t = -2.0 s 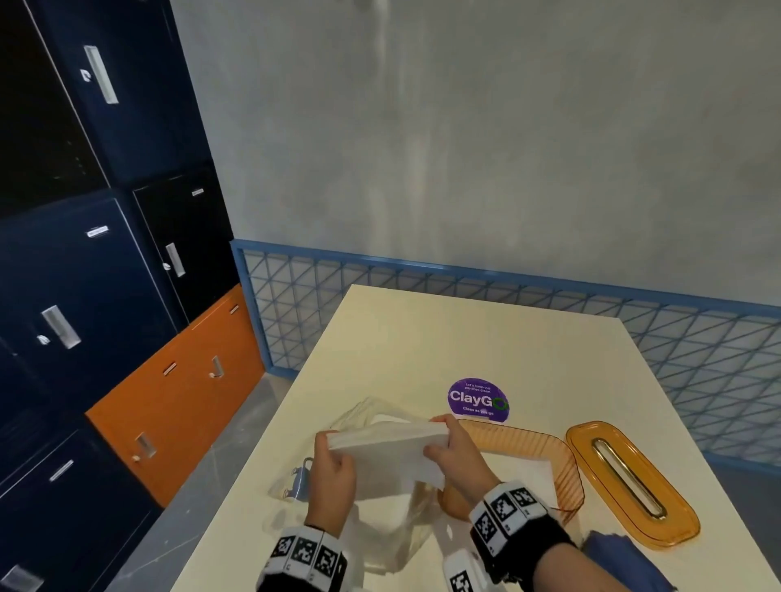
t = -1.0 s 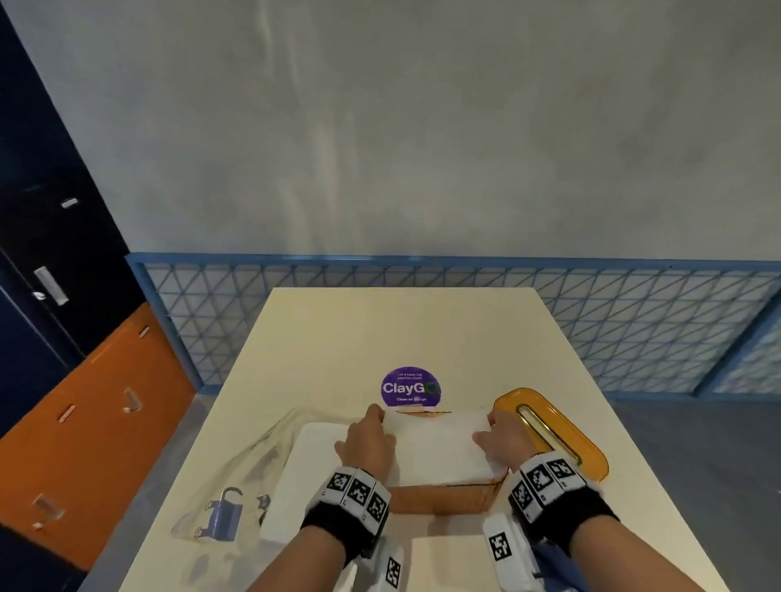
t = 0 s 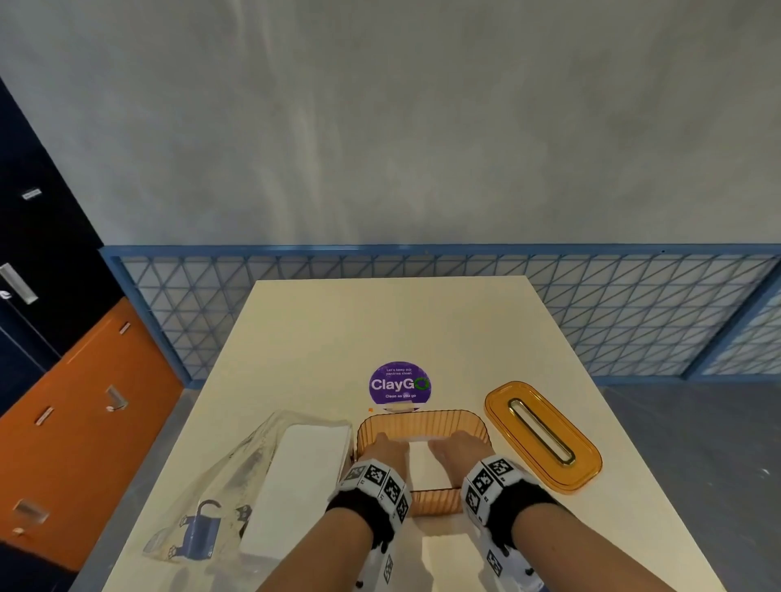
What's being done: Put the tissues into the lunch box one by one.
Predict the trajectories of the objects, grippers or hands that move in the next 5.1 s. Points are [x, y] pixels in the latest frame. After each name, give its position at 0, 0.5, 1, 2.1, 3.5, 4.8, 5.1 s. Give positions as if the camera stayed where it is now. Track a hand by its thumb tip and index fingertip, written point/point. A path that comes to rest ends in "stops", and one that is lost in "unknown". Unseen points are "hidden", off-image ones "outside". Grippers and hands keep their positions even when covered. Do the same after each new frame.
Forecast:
white folded tissue: [299, 486] [299, 486] [292, 489] [339, 443] [291, 453] [422, 448] [423, 457]
left hand: [394, 466]/[399, 449] [325, 447]/[305, 430] [334, 472]/[304, 458] [312, 465]/[339, 421] [271, 434]/[272, 428] [377, 426]/[369, 424] [382, 433]/[374, 413]
right hand: [450, 463]/[444, 453] [478, 418]/[470, 392] [491, 437]/[478, 404] [395, 364]/[379, 401] [357, 412]/[355, 374] [462, 427]/[462, 423] [460, 434]/[460, 423]

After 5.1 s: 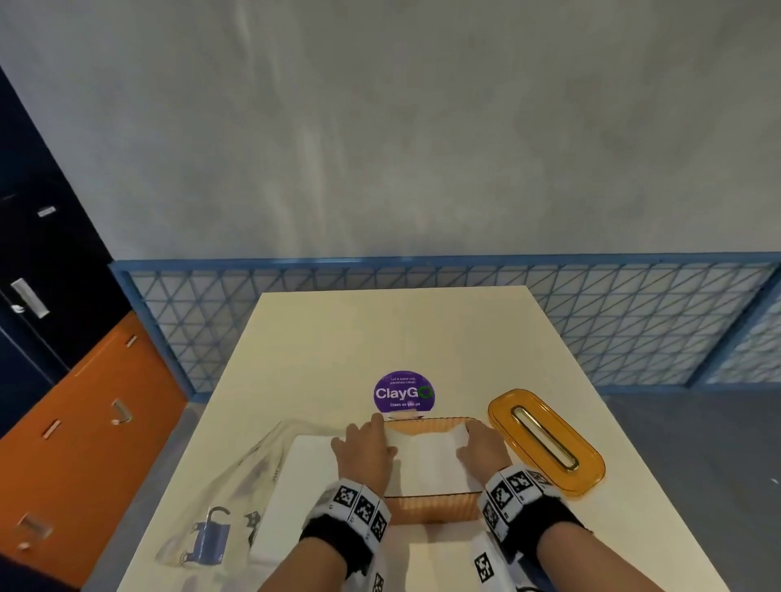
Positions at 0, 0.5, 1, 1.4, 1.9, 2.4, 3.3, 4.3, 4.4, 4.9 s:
white folded tissue: [299, 491] [299, 491] [299, 491] [299, 491] [300, 489] [305, 445] [379, 434] [277, 523] [279, 519] [406, 450]
left hand: [388, 440]/[379, 420] [418, 480]/[405, 461] [417, 492]/[421, 459] [341, 465]/[315, 446] [322, 480]/[319, 467] [294, 457]/[301, 436] [351, 419]/[343, 394] [242, 518]/[236, 494] [243, 520]/[237, 494] [353, 440]/[349, 430]
right hand: [464, 440]/[464, 430] [439, 436]/[427, 422] [460, 475]/[435, 443] [489, 422]/[479, 404] [503, 454]/[482, 412] [485, 429]/[473, 397] [422, 398]/[412, 385] [336, 499]/[331, 481] [336, 500]/[332, 479] [444, 425]/[450, 413]

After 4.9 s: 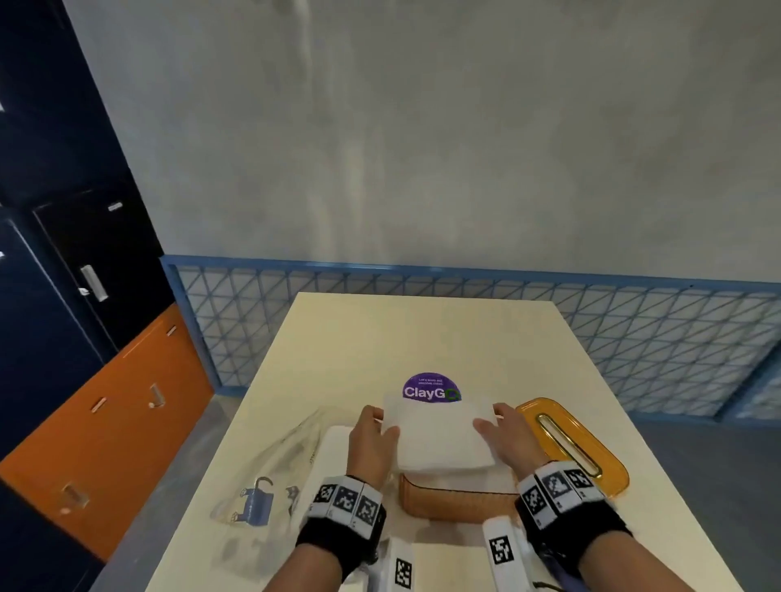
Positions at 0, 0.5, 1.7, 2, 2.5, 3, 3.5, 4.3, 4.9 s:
white folded tissue: [442, 436] [462, 462] [459, 468] stops
white folded tissue: [327, 470] [327, 470] [327, 470] [359, 456] [358, 458] [356, 458] [430, 391] [465, 404] [480, 409]
left hand: [391, 425]/[387, 417] [425, 447]/[427, 414] [378, 466]/[351, 449] [381, 470]/[353, 455] [370, 456]/[355, 453] [360, 477]/[353, 458] [378, 418]/[399, 381] [403, 399]/[407, 390] [426, 397]/[423, 389]
right hand: [476, 419]/[481, 409] [497, 443]/[492, 413] [528, 448]/[515, 420] [532, 448]/[515, 417] [533, 447]/[515, 416] [533, 448]/[514, 417] [452, 362]/[424, 401] [479, 403]/[494, 370] [494, 407]/[495, 387]

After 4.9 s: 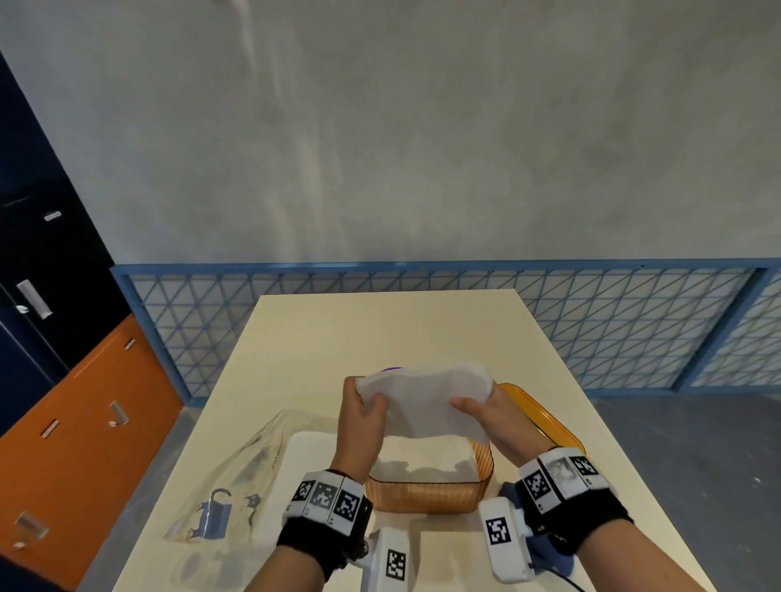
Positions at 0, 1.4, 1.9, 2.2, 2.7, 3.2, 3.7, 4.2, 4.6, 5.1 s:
white folded tissue: [425, 400] [429, 450] [426, 453] [431, 464] stops
white folded tissue: [297, 474] [297, 474] [297, 474] [297, 474] [297, 474] [306, 468] [308, 464] [392, 413] [411, 404] [432, 420]
left hand: [380, 393]/[377, 385] [388, 436]/[399, 406] [383, 473]/[409, 437] [371, 422]/[375, 399] [345, 476]/[319, 455] [328, 460]/[321, 458] [313, 463]/[312, 451] [356, 439]/[379, 402] [365, 425]/[333, 382] [379, 412]/[385, 402]
right hand: [448, 397]/[450, 377] [461, 434]/[443, 410] [437, 437]/[458, 474] [467, 422]/[455, 405] [487, 441]/[473, 408] [489, 440]/[473, 406] [487, 441]/[472, 406] [411, 361]/[387, 392] [431, 380]/[420, 365] [453, 413]/[469, 369]

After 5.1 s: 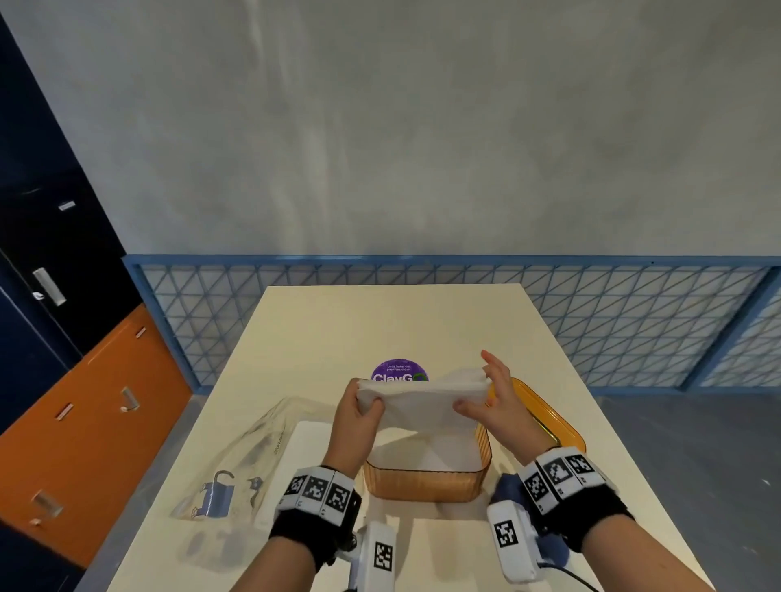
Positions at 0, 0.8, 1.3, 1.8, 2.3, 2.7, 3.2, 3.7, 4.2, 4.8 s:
white folded tissue: [423, 403] [428, 424] [430, 416] [429, 417] [426, 419] [429, 415] [431, 440] [423, 446] stops
left hand: [378, 400]/[384, 390] [380, 428]/[381, 411] [379, 430]/[376, 398] [385, 427]/[375, 391] [385, 425]/[372, 392] [387, 415]/[369, 381] [383, 436]/[384, 390] [385, 455]/[411, 429] [388, 460]/[414, 425] [351, 458]/[322, 443]
right hand: [452, 403]/[469, 360] [462, 425]/[459, 410] [464, 415]/[463, 403] [461, 415]/[463, 400] [462, 419]/[465, 401] [466, 408]/[465, 394] [466, 433]/[472, 396] [465, 464]/[437, 429] [438, 437]/[449, 433] [489, 432]/[476, 401]

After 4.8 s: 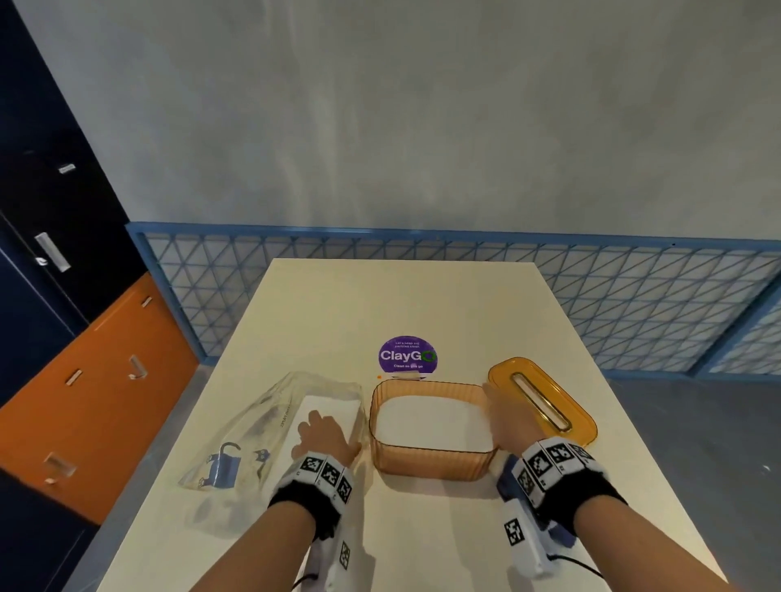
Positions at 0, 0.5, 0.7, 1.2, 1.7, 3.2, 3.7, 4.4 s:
white folded tissue: [322, 427] [319, 433] [317, 429] [345, 341] [444, 372] [434, 424] stops
left hand: [358, 434]/[329, 417] [332, 448]/[329, 424] [324, 433]/[323, 417] [324, 356]/[327, 346] [410, 386]/[385, 345] [383, 430]/[410, 406] [394, 431]/[409, 404] [347, 445]/[321, 431]
right hand: [501, 413]/[488, 381] [504, 416]/[488, 379] [504, 416]/[489, 378] [471, 365]/[467, 349] [453, 342]/[445, 335] [466, 446]/[455, 414] [470, 436]/[462, 411] [500, 413]/[492, 380]

